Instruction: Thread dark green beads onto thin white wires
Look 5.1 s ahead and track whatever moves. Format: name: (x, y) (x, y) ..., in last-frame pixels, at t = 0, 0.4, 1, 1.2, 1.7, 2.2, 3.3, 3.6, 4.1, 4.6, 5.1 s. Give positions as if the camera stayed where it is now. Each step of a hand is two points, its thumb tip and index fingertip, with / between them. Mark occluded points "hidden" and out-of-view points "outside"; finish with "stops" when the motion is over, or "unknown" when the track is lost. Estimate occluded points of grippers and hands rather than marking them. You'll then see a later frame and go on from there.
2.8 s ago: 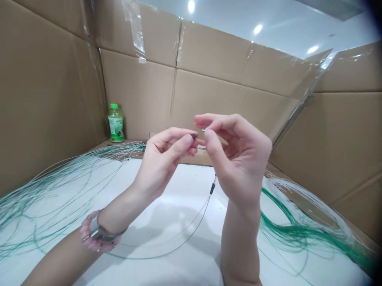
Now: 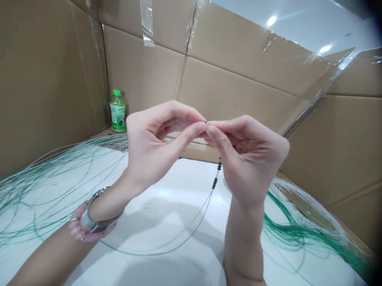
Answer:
wire strand with dark green beads: (215, 181) (214, 185) (204, 179) (205, 177) (216, 154) (214, 148) (190, 204) (189, 207) (187, 216) (189, 208) (191, 208)
left hand: (205, 128)/(211, 121) (201, 124)/(206, 128) (195, 124)/(198, 128) (196, 121)/(202, 122) (202, 174)/(187, 180) (196, 158)/(189, 164) (174, 202)/(156, 203) (179, 209)/(156, 211) (200, 202)/(196, 219) (196, 200)/(189, 213) (199, 204)/(191, 217)
right hand: (210, 133)/(211, 130) (207, 134)/(209, 130) (196, 139)/(197, 137) (215, 120)/(210, 124) (254, 108)/(245, 108) (247, 110)/(241, 110) (217, 201)/(216, 202) (215, 201)/(214, 202) (206, 196)/(204, 197) (199, 208)/(197, 204) (199, 200)/(198, 199)

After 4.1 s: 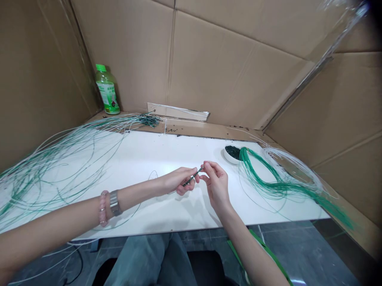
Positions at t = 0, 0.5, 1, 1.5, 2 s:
wire strand with dark green beads: (189, 180) (190, 174) stops
right hand: (204, 163)/(203, 165) (198, 173)/(197, 170) (199, 168)/(198, 167) (195, 171)/(198, 166) (195, 169)/(194, 168)

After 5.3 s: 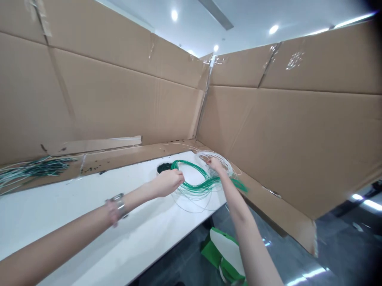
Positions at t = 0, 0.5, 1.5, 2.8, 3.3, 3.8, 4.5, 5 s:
thin white wire: hidden (206, 163) (236, 119) (219, 66) (167, 73) outside hidden outside
thin green wire: (183, 180) (190, 180) (202, 129) (223, 63) (174, 52) outside outside outside
left hand: (184, 185)/(183, 184) (191, 185)/(190, 181) (204, 127)/(202, 130) (229, 55)/(227, 62) (169, 69)/(169, 75) unknown

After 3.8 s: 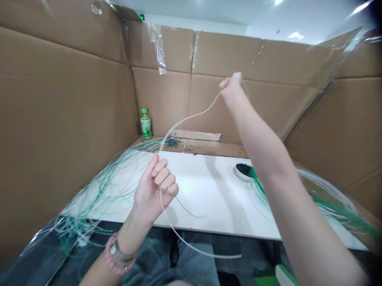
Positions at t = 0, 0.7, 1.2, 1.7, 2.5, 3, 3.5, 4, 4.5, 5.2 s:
thin white wire: (161, 149) (137, 192) (174, 197) (211, 175) (193, 183) (187, 188) (181, 193) stops
thin green wire: (174, 195) (156, 184) (179, 192) (190, 190) hidden hidden hidden hidden hidden hidden
pinch of dark green beads: hidden hidden hidden hidden hidden (241, 169) (242, 165) (220, 165) stops
left hand: (160, 155)/(155, 176) (107, 172)/(120, 187) (155, 179)/(158, 188) (186, 203)/(185, 189) (193, 185)/(187, 195) unknown
right hand: (233, 68)/(220, 70) (182, 182)/(177, 198) (199, 173)/(195, 187) (211, 172)/(207, 185) (211, 172)/(210, 173) (237, 171)/(239, 170) (238, 166)/(240, 164) (215, 165)/(216, 164) stops

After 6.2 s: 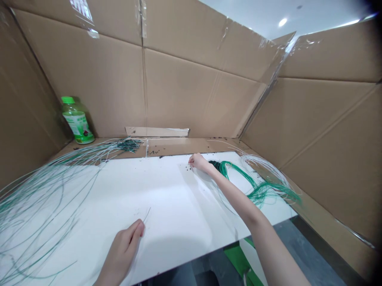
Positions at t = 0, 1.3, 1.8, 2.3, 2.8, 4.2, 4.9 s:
right hand: (187, 165)/(188, 163) (188, 166)/(189, 164) (188, 167)/(189, 163) (188, 169)/(188, 165) (188, 169)/(188, 165) (192, 165)/(191, 160) (207, 165)/(208, 162)

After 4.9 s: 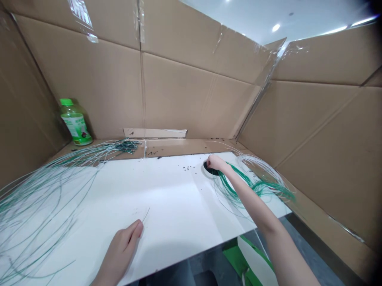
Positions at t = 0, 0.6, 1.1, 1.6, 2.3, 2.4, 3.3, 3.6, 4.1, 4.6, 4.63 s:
right hand: (205, 165)/(206, 163) (190, 170)/(191, 167) (190, 170)/(190, 167) (191, 167)/(192, 164) (203, 165)/(205, 163) (203, 164)/(204, 161) (193, 165)/(194, 163) (204, 164)/(205, 162) (204, 163)/(205, 161) (188, 171)/(189, 169) (188, 171)/(189, 169)

